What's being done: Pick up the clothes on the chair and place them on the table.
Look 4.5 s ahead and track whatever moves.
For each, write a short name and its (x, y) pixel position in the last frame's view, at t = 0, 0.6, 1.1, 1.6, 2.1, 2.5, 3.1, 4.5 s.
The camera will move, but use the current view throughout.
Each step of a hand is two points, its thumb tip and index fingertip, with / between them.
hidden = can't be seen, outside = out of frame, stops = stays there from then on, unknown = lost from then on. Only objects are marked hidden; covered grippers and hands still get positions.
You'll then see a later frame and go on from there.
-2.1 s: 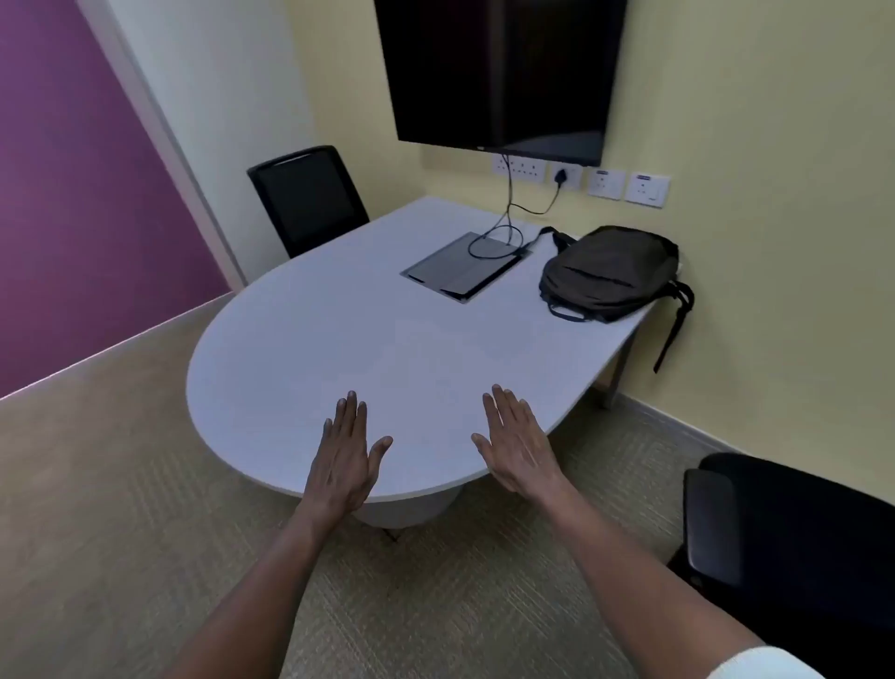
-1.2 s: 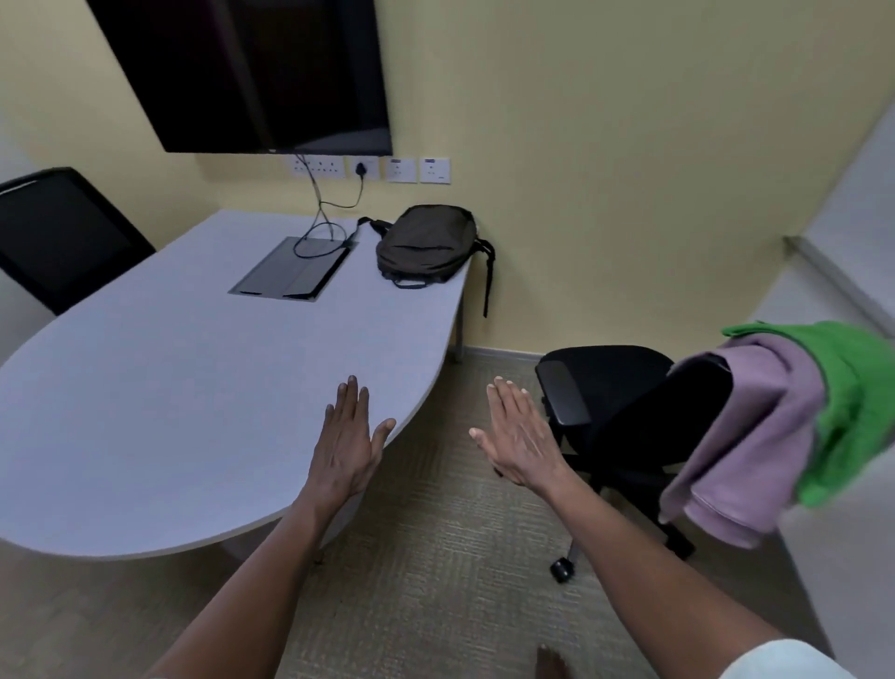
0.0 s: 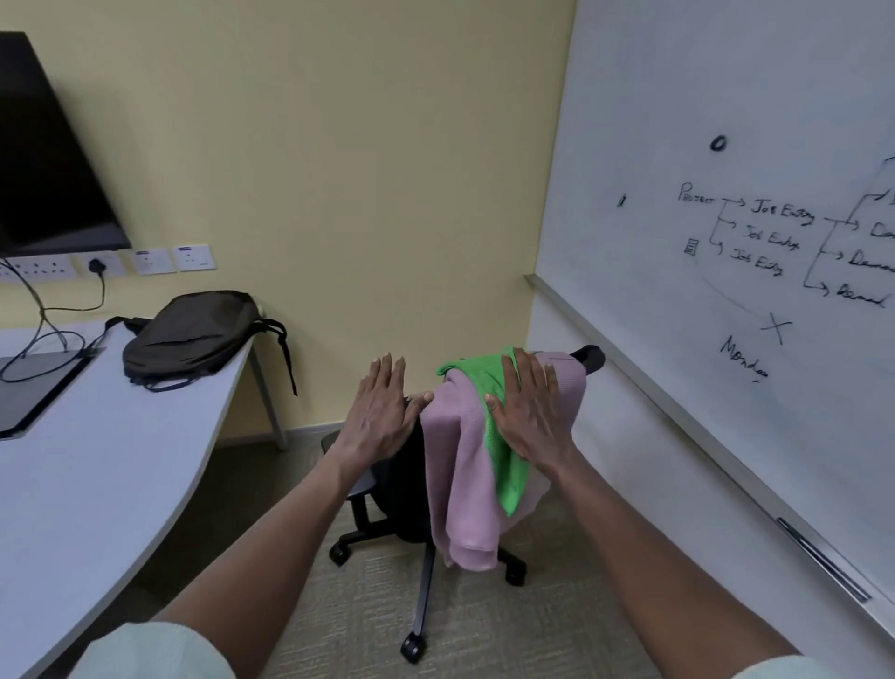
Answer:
green towel: (492, 406) (492, 406) (506, 408) (475, 413) (471, 408) (468, 407) (453, 416) (103, 418)
pink sweatshirt: (468, 462) (468, 462) (479, 461) (466, 476) (461, 475) (442, 463) (443, 478) (177, 473)
left hand: (428, 392)/(396, 358) (479, 380)/(414, 407) (488, 389)/(461, 399) (464, 383)/(423, 392) (453, 383)/(430, 401) (449, 390)/(438, 394) (438, 386)/(431, 394) (77, 384)/(81, 368)
right hand: (491, 393)/(509, 364) (520, 388)/(585, 361) (515, 389)/(564, 386) (481, 382)/(514, 391) (483, 381)/(504, 380) (458, 367)/(521, 365) (463, 379)/(478, 375) (134, 364)/(157, 351)

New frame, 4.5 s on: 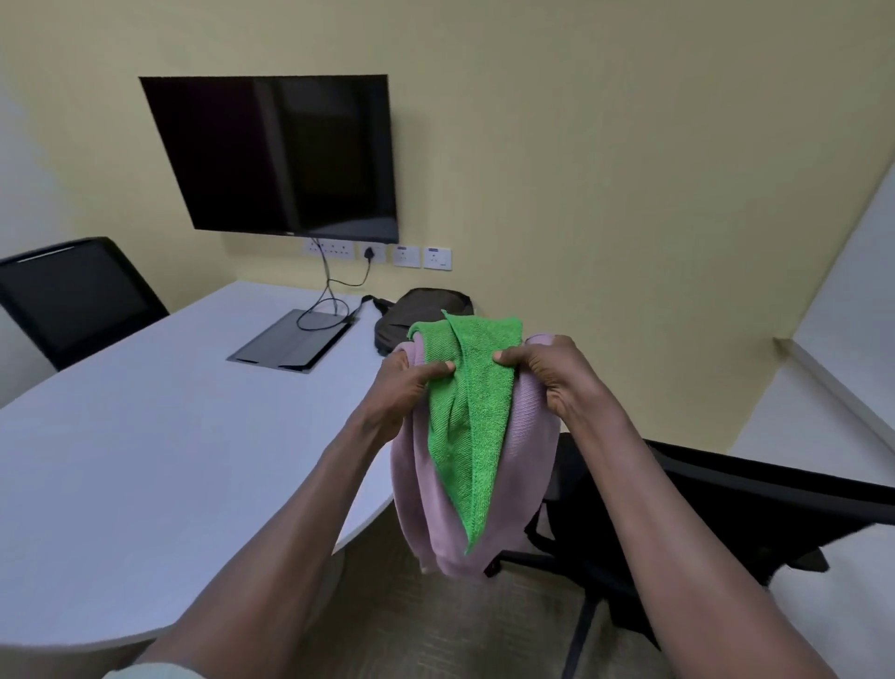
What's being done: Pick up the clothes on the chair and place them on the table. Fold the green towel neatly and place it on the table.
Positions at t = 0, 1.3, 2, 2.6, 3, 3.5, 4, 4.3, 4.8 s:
green towel: (468, 402) (284, 313) (160, 312) (54, 301) (54, 349) (90, 410) (88, 396) (69, 374) (70, 353)
pink sweatshirt: (473, 459) (315, 378) (218, 384) (129, 385) (131, 422) (146, 471) stops
left hand: (454, 367)/(453, 353) (265, 288)/(260, 287) (136, 288)/(130, 288) (26, 289)/(25, 281) (31, 347)/(15, 353) (66, 418)/(63, 420) (88, 416)/(78, 417) (82, 379)/(86, 379) (48, 337)/(65, 338)
right hand: (492, 361)/(506, 353) (291, 276)/(313, 272) (163, 275)/(203, 272) (68, 280)/(119, 263) (76, 337)/(104, 305) (118, 409)/(127, 404) (126, 412)/(131, 411) (105, 372)/(96, 358) (88, 351)/(87, 348)

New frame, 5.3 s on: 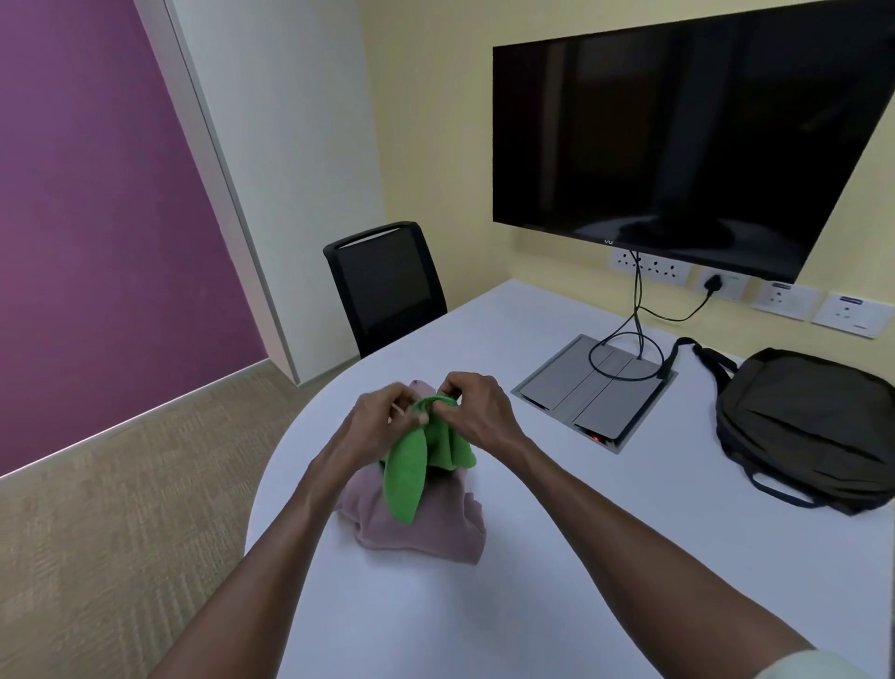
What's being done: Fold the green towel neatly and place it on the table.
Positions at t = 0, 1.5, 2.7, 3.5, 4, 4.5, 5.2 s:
green towel: (422, 448) (511, 436) (603, 477) (652, 614) (630, 603) stops
left hand: (422, 416)/(418, 412) (401, 336)/(413, 336) (511, 493)/(518, 496) outside (610, 633)/(604, 625) (596, 545)/(566, 520) (528, 565)/(501, 544)
right hand: (436, 403)/(443, 405) (661, 329)/(655, 334) (745, 458)/(732, 454) (860, 669)/(821, 673) (739, 589)/(717, 588) (676, 582)/(637, 528) (667, 567)/(636, 528)

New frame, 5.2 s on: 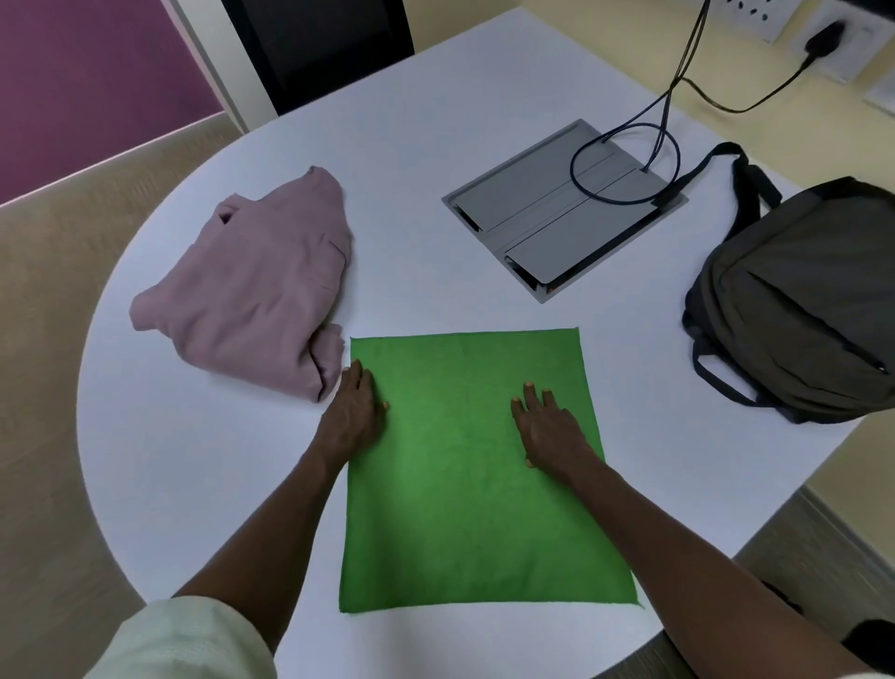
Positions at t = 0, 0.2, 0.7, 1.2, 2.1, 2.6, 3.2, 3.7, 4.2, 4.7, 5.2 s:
green towel: (473, 465) (473, 465) (473, 465) (477, 460) (488, 466) (493, 477) (500, 519) (491, 492) stops
left hand: (382, 410)/(362, 383) (386, 437)/(363, 407) (378, 555)/(352, 521) (350, 595)/(337, 582) (340, 573)/(342, 556) (327, 544)/(347, 532) (345, 502)/(361, 510) (361, 431)/(360, 461) (369, 429)/(360, 430) (461, 497)/(448, 468) (469, 523)/(434, 466)
right hand: (533, 439)/(519, 392) (537, 449)/(520, 394) (547, 516)/(560, 509) (572, 613)/(575, 586) (614, 554)/(603, 537) (642, 505)/(629, 512) (633, 467)/(614, 475) (612, 428)/(613, 455) (605, 427)/(622, 442) (476, 521)/(484, 473) (550, 502)/(565, 456)

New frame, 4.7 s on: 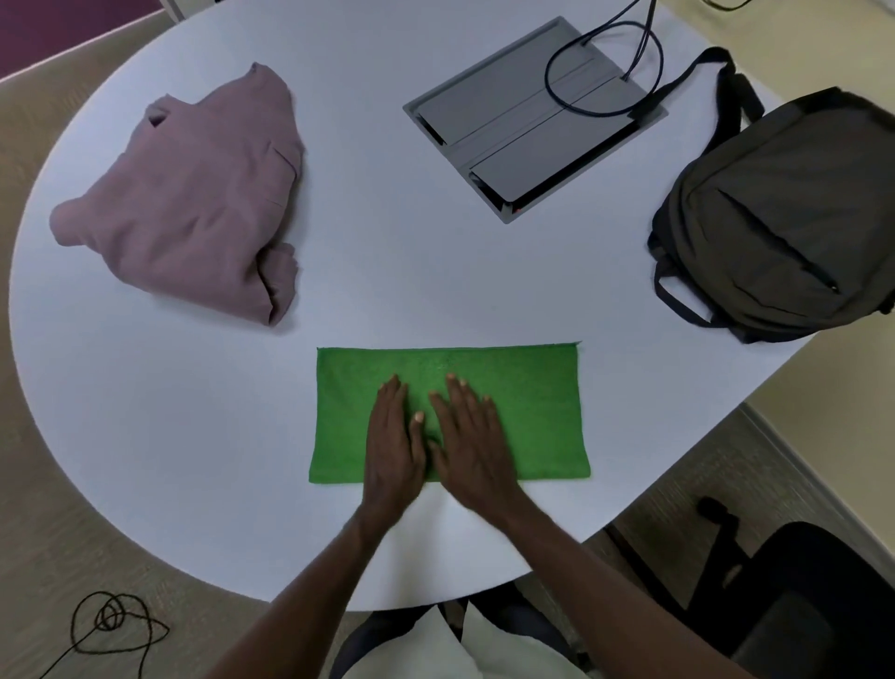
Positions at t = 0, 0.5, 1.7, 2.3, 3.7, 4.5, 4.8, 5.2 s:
green towel: (447, 410) (447, 410) (479, 399) (417, 398) stops
left hand: (414, 416)/(404, 390) (424, 441)/(392, 389) (480, 444)/(471, 404) (353, 438)/(357, 409) (350, 439)/(349, 417) (404, 417)/(369, 382) (419, 385)/(386, 347) (412, 398)/(375, 358)
right hand: (430, 439)/(440, 394) (504, 421)/(521, 378) (589, 376)/(590, 345) (400, 385)/(392, 371) (395, 447)/(385, 437) (422, 416)/(429, 370) (429, 387)/(438, 343) (430, 391)/(437, 343)

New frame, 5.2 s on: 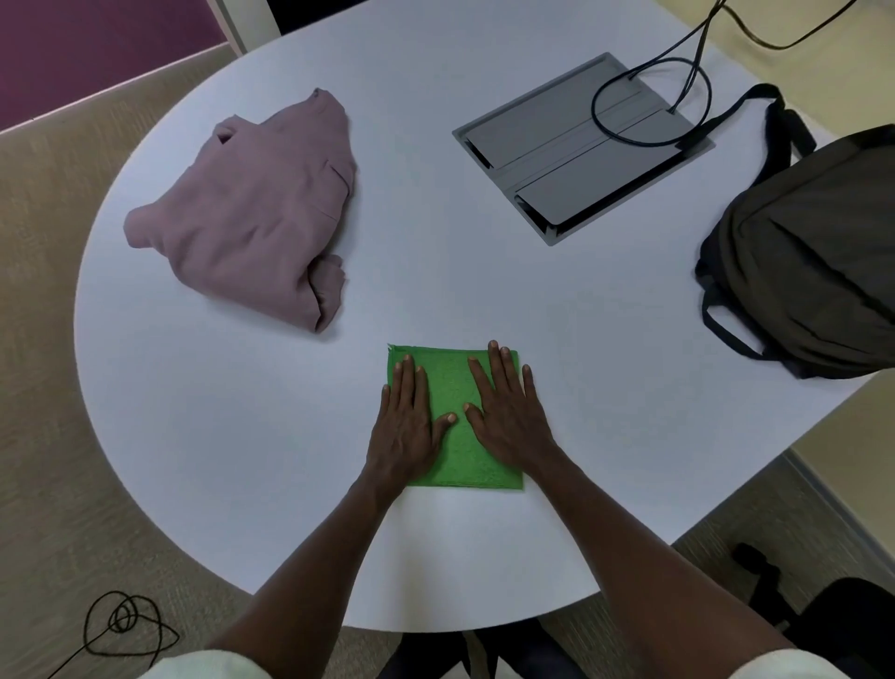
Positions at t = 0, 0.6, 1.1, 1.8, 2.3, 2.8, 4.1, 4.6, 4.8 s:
green towel: (453, 414) (453, 419) (464, 433) (475, 428) (459, 371) (463, 256) (446, 89) (444, 84) (438, 79)
left hand: (452, 412)/(416, 370) (412, 467)/(383, 459) (406, 484)/(396, 442) (420, 457)/(424, 426) (398, 399)/(402, 357) (407, 289)/(406, 248) (421, 121)/(395, 85) (420, 146)/(431, 124) (419, 144)/(430, 113)
right hand: (470, 407)/(478, 358) (498, 454)/(526, 431) (512, 465)/(515, 404) (539, 444)/(528, 407) (535, 388)/(513, 348) (531, 267)/(516, 233) (498, 77)/(493, 56) (482, 117)/(483, 102) (487, 116)/(482, 94)

